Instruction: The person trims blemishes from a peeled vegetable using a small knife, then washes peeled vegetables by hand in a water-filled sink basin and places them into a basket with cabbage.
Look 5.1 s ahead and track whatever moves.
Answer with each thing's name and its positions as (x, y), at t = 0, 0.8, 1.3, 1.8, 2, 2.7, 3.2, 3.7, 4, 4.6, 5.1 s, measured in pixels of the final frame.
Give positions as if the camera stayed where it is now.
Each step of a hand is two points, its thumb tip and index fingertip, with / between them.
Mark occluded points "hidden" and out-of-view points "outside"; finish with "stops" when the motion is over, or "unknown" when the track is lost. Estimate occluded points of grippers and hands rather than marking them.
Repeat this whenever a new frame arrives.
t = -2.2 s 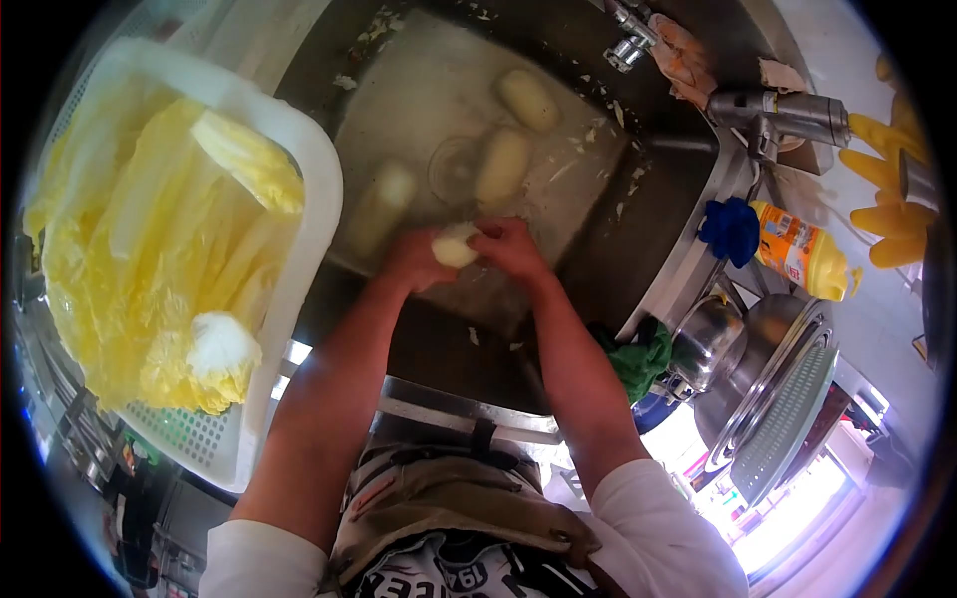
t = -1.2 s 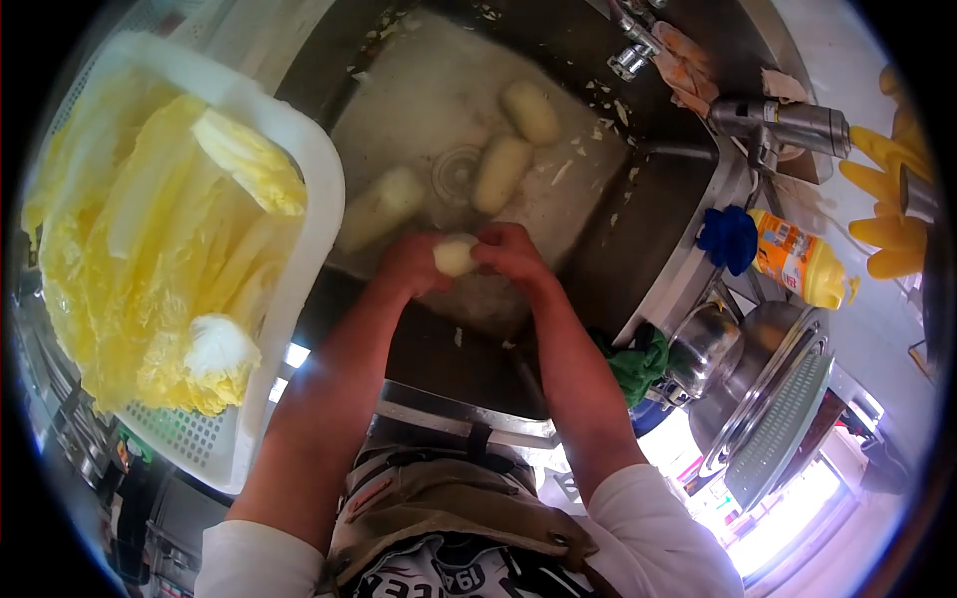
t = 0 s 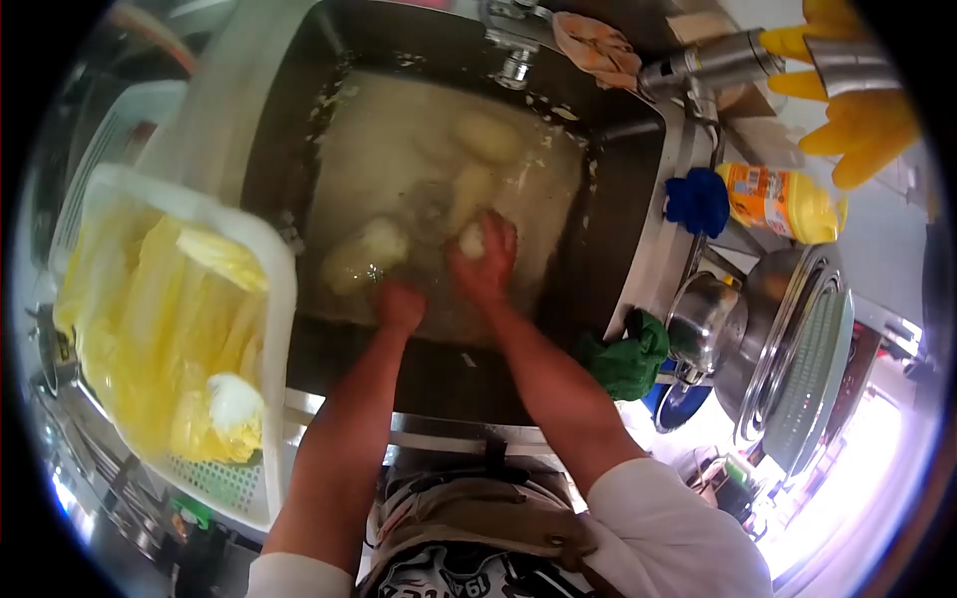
short plump peeled lotus root: (473, 241) (545, 308) (463, 372) (438, 393) (427, 388) (155, 444) (177, 471) stops
long peeled lotus root: (363, 257) (363, 257) (363, 257) (363, 257) (363, 257) (394, 277) (418, 293) (425, 323) (439, 346) stops
left hand: (420, 287)/(406, 297) (408, 325)/(414, 332) (468, 405)/(434, 340) (465, 437)/(420, 383) (437, 465)/(378, 384) (170, 428)/(141, 422) (173, 459)/(136, 458) (423, 448)/(374, 410) (422, 294)/(412, 259) (415, 325)/(435, 291) (407, 333)/(428, 293)
right hand: (454, 243)/(486, 213) (534, 355)/(600, 255) (416, 444)/(475, 372) (416, 407)/(457, 319) (417, 389)/(424, 323) (395, 282)/(380, 249) (416, 325)/(423, 289) (428, 368)/(439, 304) (445, 389)/(446, 325) (459, 384)/(458, 314) (459, 387)/(454, 316)

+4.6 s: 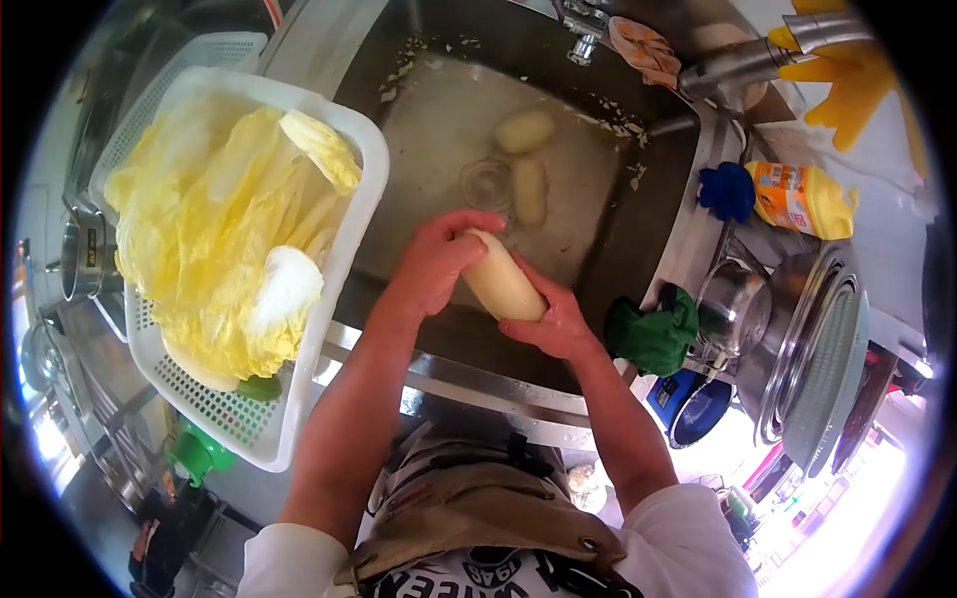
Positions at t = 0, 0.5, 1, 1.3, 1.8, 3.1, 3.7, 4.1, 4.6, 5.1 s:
long peeled lotus root: (501, 278) (496, 280) (486, 272) (487, 256) (485, 237) stops
left hand: (478, 251)/(498, 225) (468, 260)/(491, 227) (478, 214)/(473, 206) (480, 220)/(477, 210) (473, 210)/(470, 188) (467, 189)/(454, 192) (468, 191)/(454, 199) (460, 191)/(456, 207) (460, 192)/(456, 209) (462, 188)/(455, 200)
right hand: (505, 327)/(512, 259) (504, 330)/(508, 262) (500, 250)/(494, 251) (501, 244)/(496, 244) (497, 238)/(501, 222) (490, 261)/(496, 224) (486, 262)/(494, 229) (494, 277)/(499, 229) (496, 279)/(500, 233) (494, 264)/(499, 227)

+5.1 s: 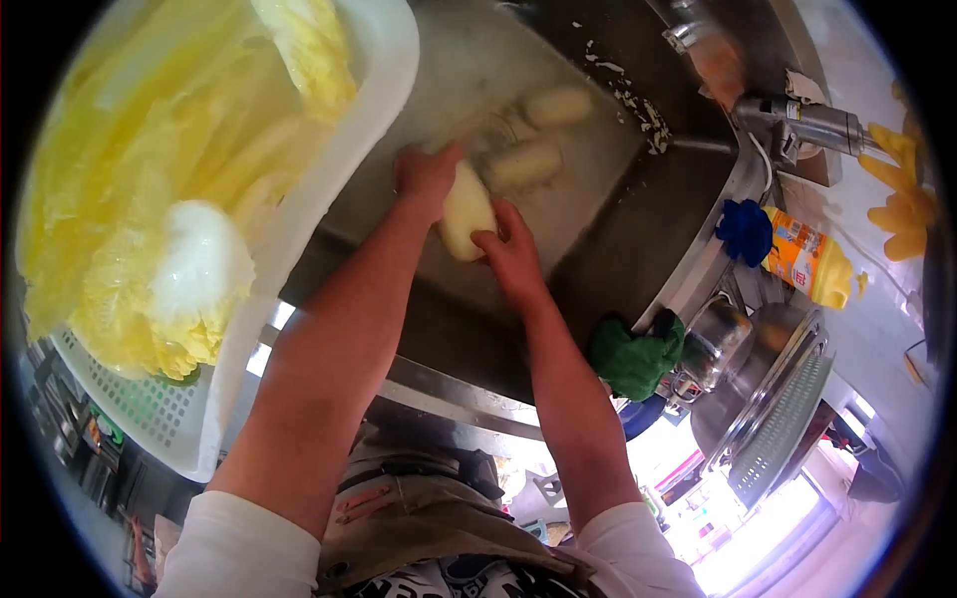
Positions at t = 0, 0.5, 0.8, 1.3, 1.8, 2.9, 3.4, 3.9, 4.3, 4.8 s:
long peeled lotus root: (465, 209) (463, 206) (466, 206) (473, 203) (477, 214) (487, 210) (490, 215) (487, 217) stops
left hand: (459, 144)/(443, 156) (462, 147)/(445, 152) (467, 146)/(456, 154) (474, 144)/(476, 151) (498, 178)/(492, 166) (494, 204)/(496, 194) (497, 198)/(502, 190) (504, 228)/(512, 201) (503, 240)/(507, 208) (505, 240)/(507, 205)
right hand: (478, 244)/(490, 200) (475, 236)/(483, 202) (476, 231)/(487, 200) (481, 215)/(494, 199) (499, 194)/(487, 200) (520, 209)/(516, 211) (518, 198)/(523, 179) (525, 200)/(521, 183) (536, 196)/(526, 176) (531, 201)/(528, 178)

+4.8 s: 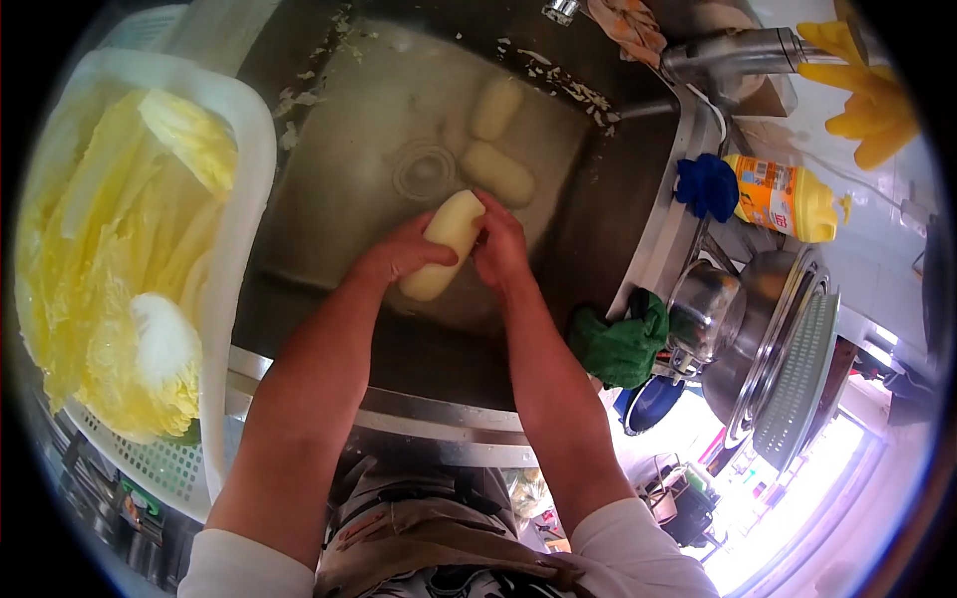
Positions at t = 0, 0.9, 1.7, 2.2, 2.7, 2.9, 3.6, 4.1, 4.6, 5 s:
long peeled lotus root: (443, 245) (479, 240) (484, 236) (470, 229) (462, 238) (465, 236) (468, 233) (467, 232) (454, 244) (440, 233)
left hand: (457, 257)/(457, 223) (449, 259)/(451, 234) (450, 248)/(458, 226) (461, 251)/(442, 214) (465, 248)/(456, 239) (457, 245)/(454, 238) (456, 256)/(463, 227) (451, 247)/(460, 223) (431, 215)/(421, 226) (449, 201)/(447, 214)
right hand: (477, 213)/(472, 191) (520, 212)/(511, 210) (524, 211)/(523, 207) (501, 205)/(496, 203) (507, 198)/(491, 193) (509, 195)/(499, 189) (507, 194)/(502, 186) (507, 193)/(503, 186) (497, 189)/(474, 191) (452, 242)/(477, 205)

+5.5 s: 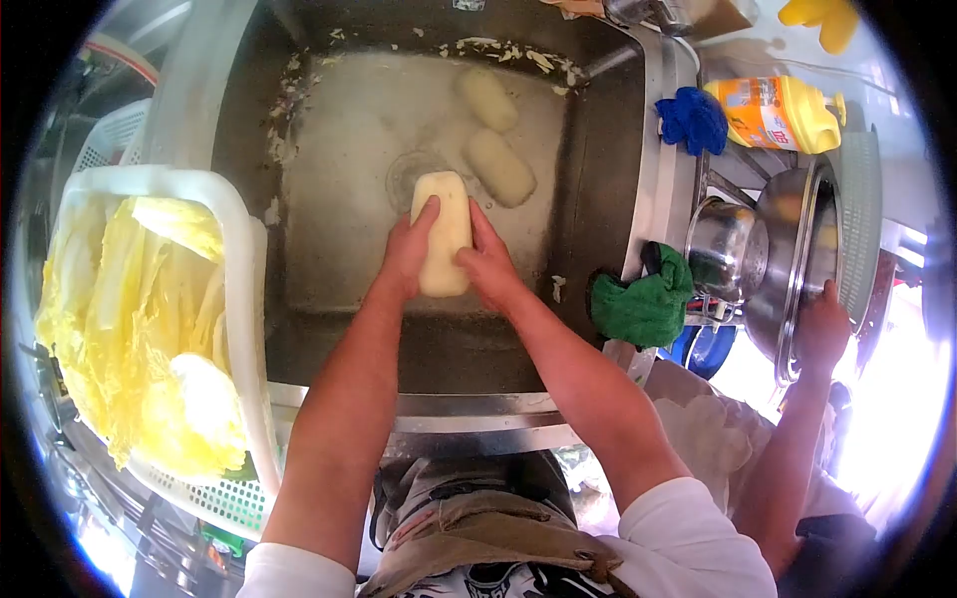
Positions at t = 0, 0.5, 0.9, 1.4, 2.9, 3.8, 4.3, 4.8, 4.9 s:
left hand: (432, 199)/(440, 215) (434, 198)/(443, 209) (438, 198)/(442, 209) (427, 193)/(438, 204) (433, 195)/(439, 206) (416, 198)/(416, 220) (425, 197)/(421, 219) stops
right hand: (456, 253)/(465, 201) (457, 254)/(463, 198) (459, 248)/(464, 200) (451, 235)/(461, 196) (460, 235)/(464, 196) (473, 239)/(474, 235) (461, 265)/(453, 249) (454, 254)/(445, 232) (458, 269)/(449, 249)

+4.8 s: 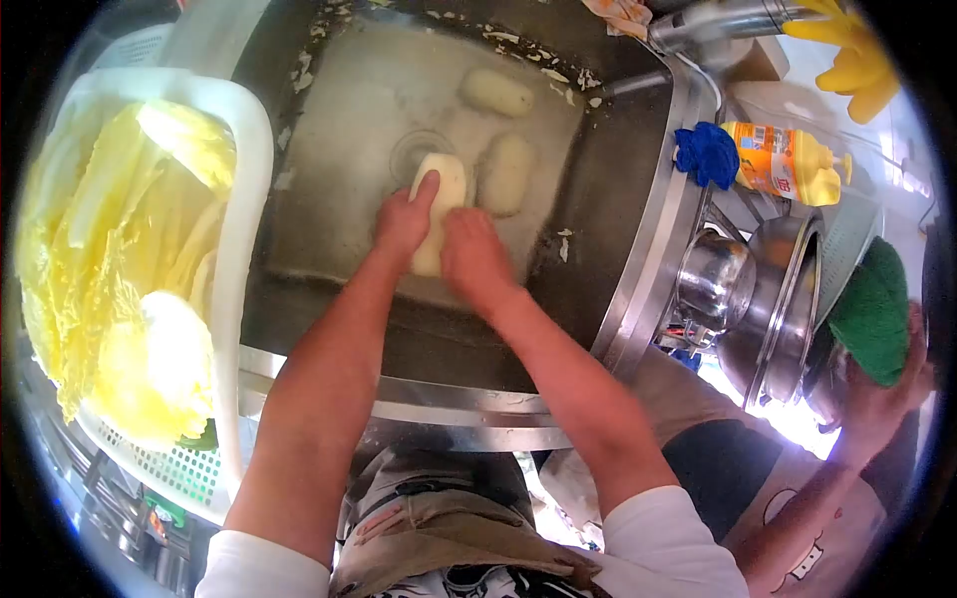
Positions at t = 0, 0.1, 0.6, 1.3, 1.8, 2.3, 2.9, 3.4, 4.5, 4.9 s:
long peeled lotus root: (437, 212) (431, 214) (436, 211) (417, 236) (444, 211) (448, 246) (428, 295) hidden (56, 407) (56, 407)
medium oval peeled lotus root: (505, 175) (505, 175) (505, 175) (505, 175) (505, 175) hidden hidden hidden (515, 201) (451, 251)
left hand: (435, 175)/(425, 196) (433, 175)/(426, 194) (433, 174)/(427, 198) (423, 199)/(411, 221) (444, 215)/(434, 203) (449, 274)/(444, 231) (427, 338)/(404, 297) unknown
right hand: (453, 240)/(447, 216) (453, 256)/(447, 235) (450, 253)/(445, 232) (456, 237)/(464, 226) (467, 218)/(474, 216) (485, 183)/(481, 172) (494, 230)/(502, 216) (489, 162)/(507, 152) (555, 203)/(493, 188) (469, 258)/(473, 206)

